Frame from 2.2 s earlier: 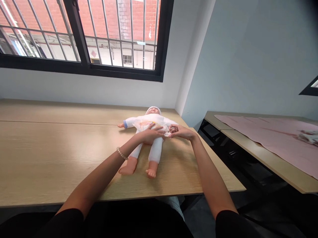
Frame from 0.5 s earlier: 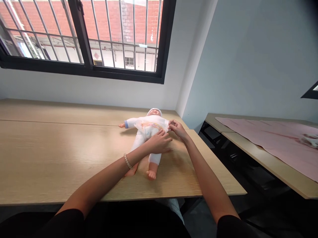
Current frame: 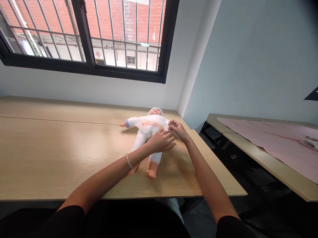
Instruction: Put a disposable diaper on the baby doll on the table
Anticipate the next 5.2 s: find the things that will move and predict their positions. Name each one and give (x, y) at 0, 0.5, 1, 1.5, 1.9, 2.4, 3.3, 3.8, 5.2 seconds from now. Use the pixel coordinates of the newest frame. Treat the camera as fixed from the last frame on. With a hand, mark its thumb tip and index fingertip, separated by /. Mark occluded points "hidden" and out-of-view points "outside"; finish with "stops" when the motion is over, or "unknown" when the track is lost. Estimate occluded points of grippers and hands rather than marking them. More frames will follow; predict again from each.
left hand: (175, 144)/(169, 142) (173, 143)/(169, 140) (174, 141)/(170, 135) (172, 139)/(168, 136) (172, 141)/(166, 144) (172, 144)/(167, 144) (172, 144)/(170, 146) (172, 140)/(170, 139) (144, 129)/(145, 130)
right hand: (168, 128)/(169, 126) (169, 127)/(170, 125) (170, 126)/(171, 125) (168, 126)/(170, 125) (164, 128)/(165, 125) (161, 129)/(163, 126) (165, 126)/(167, 123) (167, 119)/(164, 120) (166, 122)/(167, 120)

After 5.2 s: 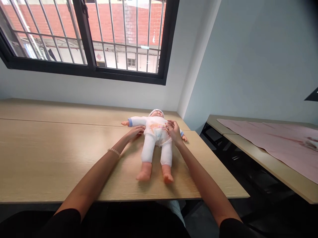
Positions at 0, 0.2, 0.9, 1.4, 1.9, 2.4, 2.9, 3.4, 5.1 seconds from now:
right hand: (167, 124)/(168, 122) (166, 127)/(167, 122) (166, 128)/(165, 126) (166, 128)/(165, 126) (164, 127)/(162, 125) (148, 132)/(149, 129) (146, 132)/(150, 128) (147, 132)/(151, 125) (166, 123)/(162, 122)

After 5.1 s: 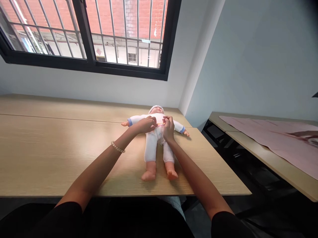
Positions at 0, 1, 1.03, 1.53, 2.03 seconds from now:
left hand: (156, 128)/(157, 130) (155, 126)/(154, 126) (155, 127)/(154, 126) (155, 129)/(148, 130) (155, 128)/(150, 128)
right hand: (167, 120)/(164, 119) (162, 120)/(163, 123) (161, 120)/(163, 123) (159, 120)/(163, 129) (165, 119)/(166, 128)

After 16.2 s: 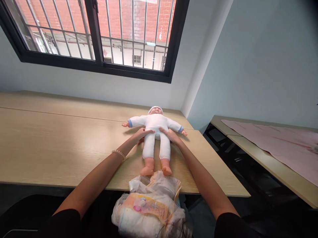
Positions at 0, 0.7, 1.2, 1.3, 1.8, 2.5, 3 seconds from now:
white printed disposable diaper: (150, 205) (150, 205) (150, 205) (150, 205) (156, 195) (187, 149) (189, 167)

